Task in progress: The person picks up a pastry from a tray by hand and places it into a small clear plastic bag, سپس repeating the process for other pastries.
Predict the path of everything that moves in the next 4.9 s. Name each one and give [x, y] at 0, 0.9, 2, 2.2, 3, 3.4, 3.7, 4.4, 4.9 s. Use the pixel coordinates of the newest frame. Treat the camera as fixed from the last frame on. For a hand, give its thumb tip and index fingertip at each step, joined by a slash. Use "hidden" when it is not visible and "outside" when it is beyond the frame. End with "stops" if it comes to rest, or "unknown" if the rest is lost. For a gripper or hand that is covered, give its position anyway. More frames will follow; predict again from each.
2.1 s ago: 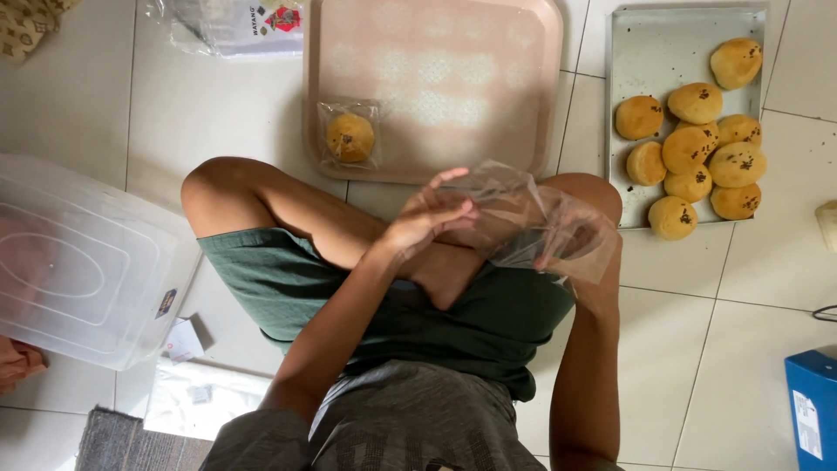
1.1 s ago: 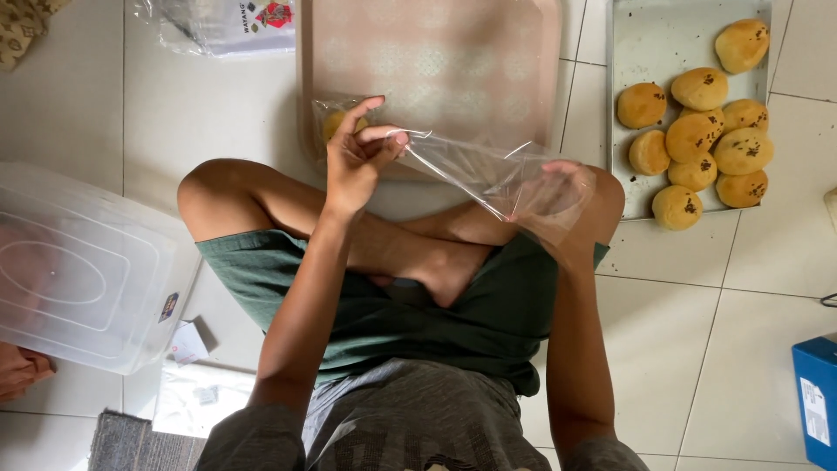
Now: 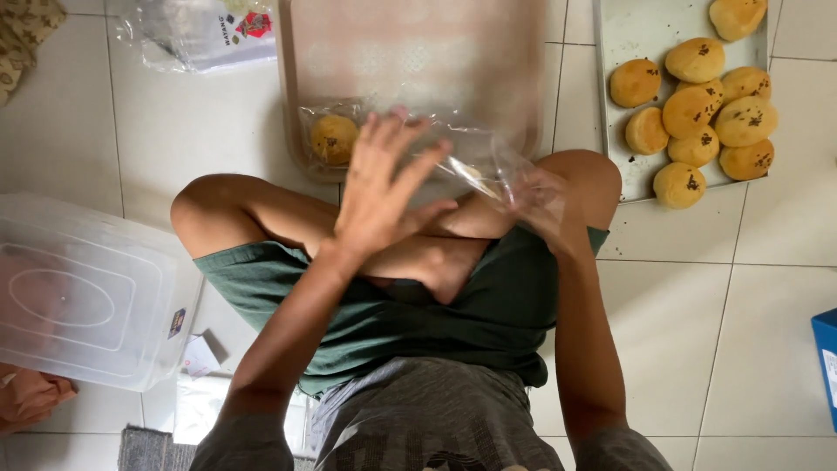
round golden pastry with dark sprinkles: [634, 82] [634, 82] [743, 156] [707, 203] [608, 259] [583, 250] [567, 249] [545, 255] [536, 260]
small clear plastic bag: [477, 164] [610, 136] [642, 159] [631, 194] [570, 237] [533, 253] [511, 258] [480, 267] [466, 276]
left hand: [459, 194]/[452, 141] [588, 166]/[625, 103] [618, 187]/[663, 122] [595, 228]/[656, 160] [565, 272]/[610, 218] [588, 221]/[594, 207] [564, 217]/[571, 207] [514, 233]/[514, 223] [503, 235]/[505, 236]
right hand: [519, 210]/[522, 192] [674, 153]/[719, 126] [725, 182]/[812, 115] [701, 241]/[759, 165] [612, 292]/[637, 241] [599, 284]/[627, 233] [588, 276]/[605, 240] [569, 277]/[578, 246] [565, 282]/[571, 252]

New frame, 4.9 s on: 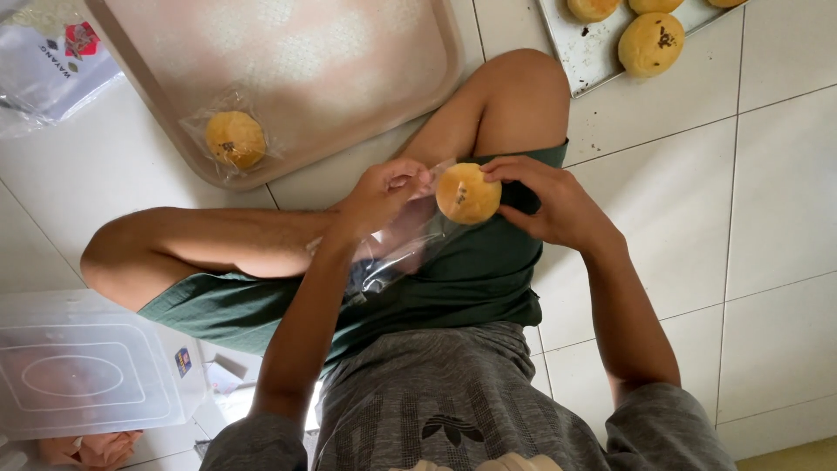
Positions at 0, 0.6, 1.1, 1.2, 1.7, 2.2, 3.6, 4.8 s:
round golden pastry with dark sprinkles: [467, 194] [520, 139] [566, 147] [542, 152] [514, 164] [496, 173] [511, 161] [304, 145]
small clear plastic bag: [405, 235] [477, 183] [514, 169] [522, 151] [462, 121] [509, 84] [518, 165] [308, 158]
left hand: [426, 178]/[433, 176] [466, 118]/[478, 123] [512, 111]/[526, 109] [512, 106]/[524, 102] [474, 191]/[435, 105] [494, 192]/[489, 132] [470, 145]/[489, 168] [272, 182]/[258, 152]
right hand: [499, 209]/[489, 177] [595, 178]/[611, 128] [626, 176]/[643, 180] [619, 177]/[641, 188] [418, 131]/[432, 145] [528, 148]/[523, 136] [592, 134]/[557, 164] [307, 200]/[293, 205]

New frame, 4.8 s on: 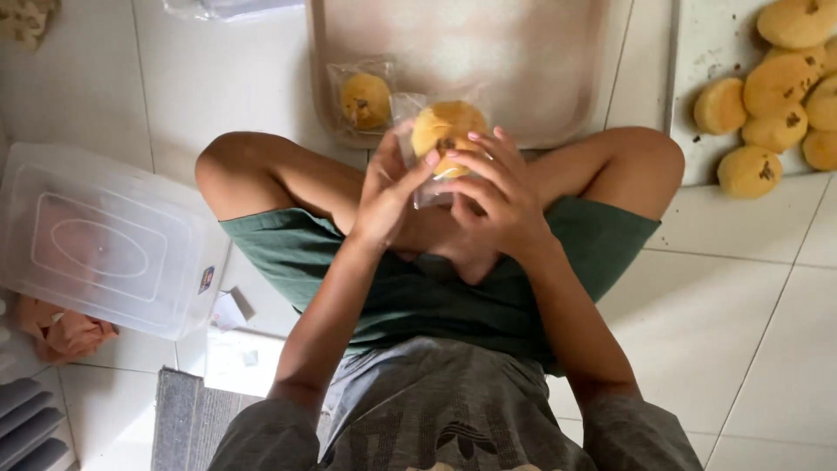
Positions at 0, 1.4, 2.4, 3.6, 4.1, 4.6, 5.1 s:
round golden pastry with dark sprinkles: [449, 135] [341, 11] stops
small clear plastic bag: [445, 147] [345, 8] stops
small clear plastic bag: hidden hidden outside [373, 126] [509, 134] [555, 178] [547, 208]
left hand: [426, 153]/[418, 123] [160, 10]/[173, 7] outside [376, 188]/[365, 119] [473, 149]/[474, 91] [548, 178]/[487, 36] [551, 264]/[551, 129]
right hand: [452, 182]/[444, 181] [195, 27]/outside [221, 37]/[189, 4] [430, 112]/[430, 96] [518, 169]/[524, 152] [633, 210]/[656, 164] [624, 192]/[570, 172]

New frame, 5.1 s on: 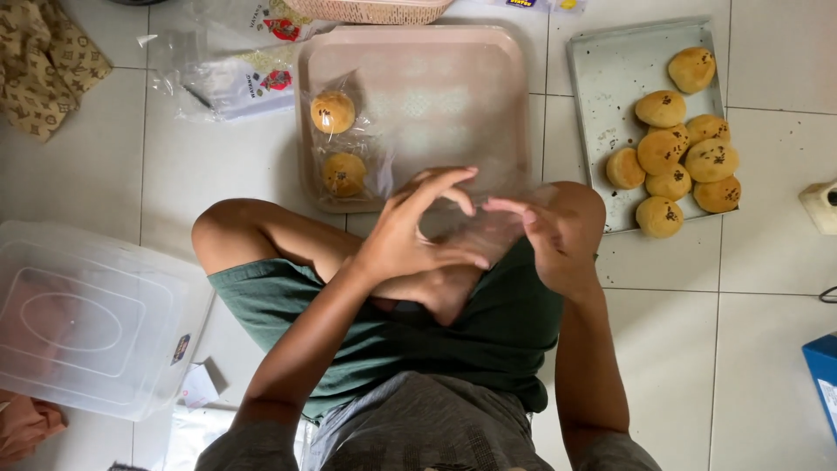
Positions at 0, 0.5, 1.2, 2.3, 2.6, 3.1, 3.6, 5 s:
round golden pastry with dark sprinkles: [692, 69] [692, 69] hidden hidden hidden hidden hidden [674, 132]
small clear plastic bag: [481, 222] [511, 230] [580, 233] [577, 230] [566, 227] [583, 251] [659, 156] [645, 120]
left hand: [489, 263]/[474, 167] [457, 183]/[436, 136] [525, 192]/[514, 130] [539, 226]/[541, 169] [550, 226]/[538, 155] [577, 239]/[603, 223] [632, 178]/[670, 130] [631, 145]/[644, 95]
right hand: [530, 210]/[495, 200] [527, 232]/[527, 234] [605, 253]/[595, 268] [592, 267]/[593, 271] [587, 275]/[595, 267] [579, 272]/[592, 254] [699, 187]/[735, 161] [692, 116]/[720, 102]

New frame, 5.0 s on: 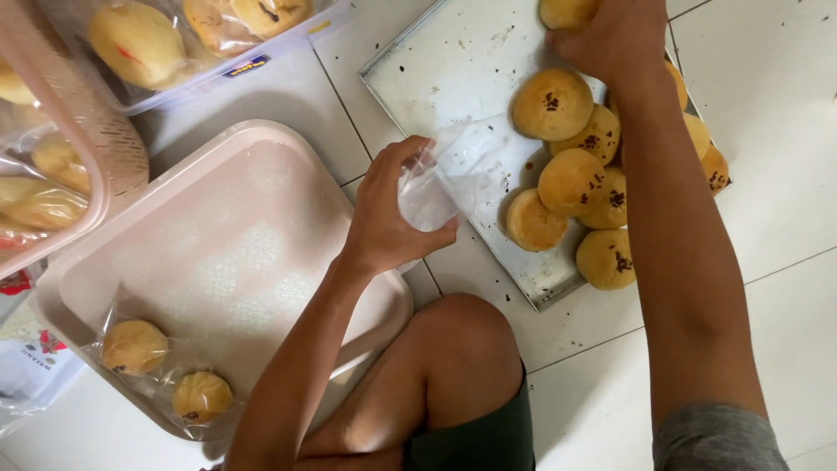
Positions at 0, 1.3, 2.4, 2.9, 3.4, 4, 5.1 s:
round golden pastry with dark sprinkles: [569, 12] outside outside [509, 424] [479, 413] [466, 424] [448, 456]
small clear plastic bag: [451, 177] [399, 211] [415, 467] [440, 428] [428, 431] [401, 458] outside
left hand: [452, 222]/[427, 144] [411, 258]/[376, 175] outside/[397, 443] [433, 458]/[434, 395] [459, 470]/[443, 381] [431, 417]/[430, 404] [398, 419]/[416, 422]
right hand: [559, 34]/outside [525, 20]/outside outside [503, 447]/[529, 407] [491, 437]/[502, 396] [492, 447]/[499, 409] outside

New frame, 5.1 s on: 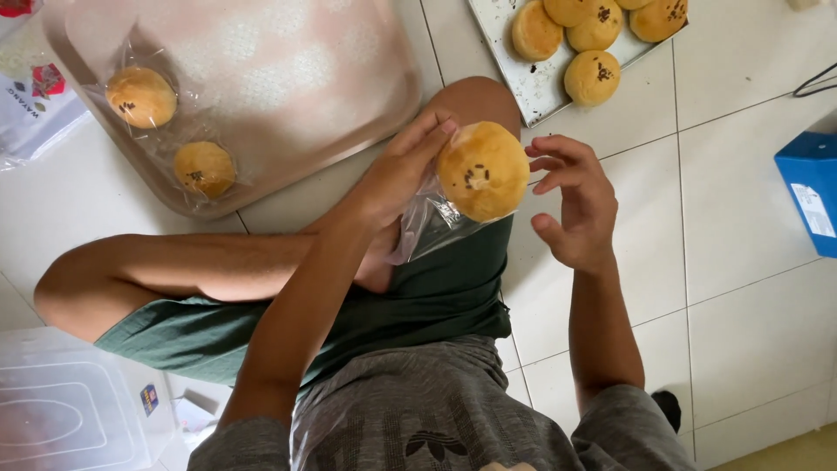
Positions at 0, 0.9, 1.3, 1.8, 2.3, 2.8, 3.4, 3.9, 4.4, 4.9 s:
round golden pastry with dark sprinkles: [483, 170] [407, 165] [377, 210] [420, 199] [460, 206] [458, 203] [460, 205] [476, 181] [479, 172] [481, 159]
small clear plastic bag: [442, 207] [419, 155] [363, 175] [410, 123] [471, 139] [472, 135] [475, 145] [497, 124] stops
left hand: [444, 125]/[458, 136] [358, 96]/[391, 88] [402, 252]/[312, 98] [433, 218]/[415, 153] [466, 213]/[464, 160] [462, 207]/[462, 157] [467, 204]/[471, 157] [460, 152]/[461, 132] [476, 142]/[463, 116] [474, 140]/[471, 123]
right hand: [535, 218]/[532, 184] [484, 182]/[498, 194] [424, 168]/[437, 172] [480, 128]/[475, 98] [497, 169]/[494, 150] [512, 160]/[494, 147] [485, 182]/[481, 183] [523, 159]/[520, 160] [533, 145]/[523, 137] [537, 130]/[528, 123]

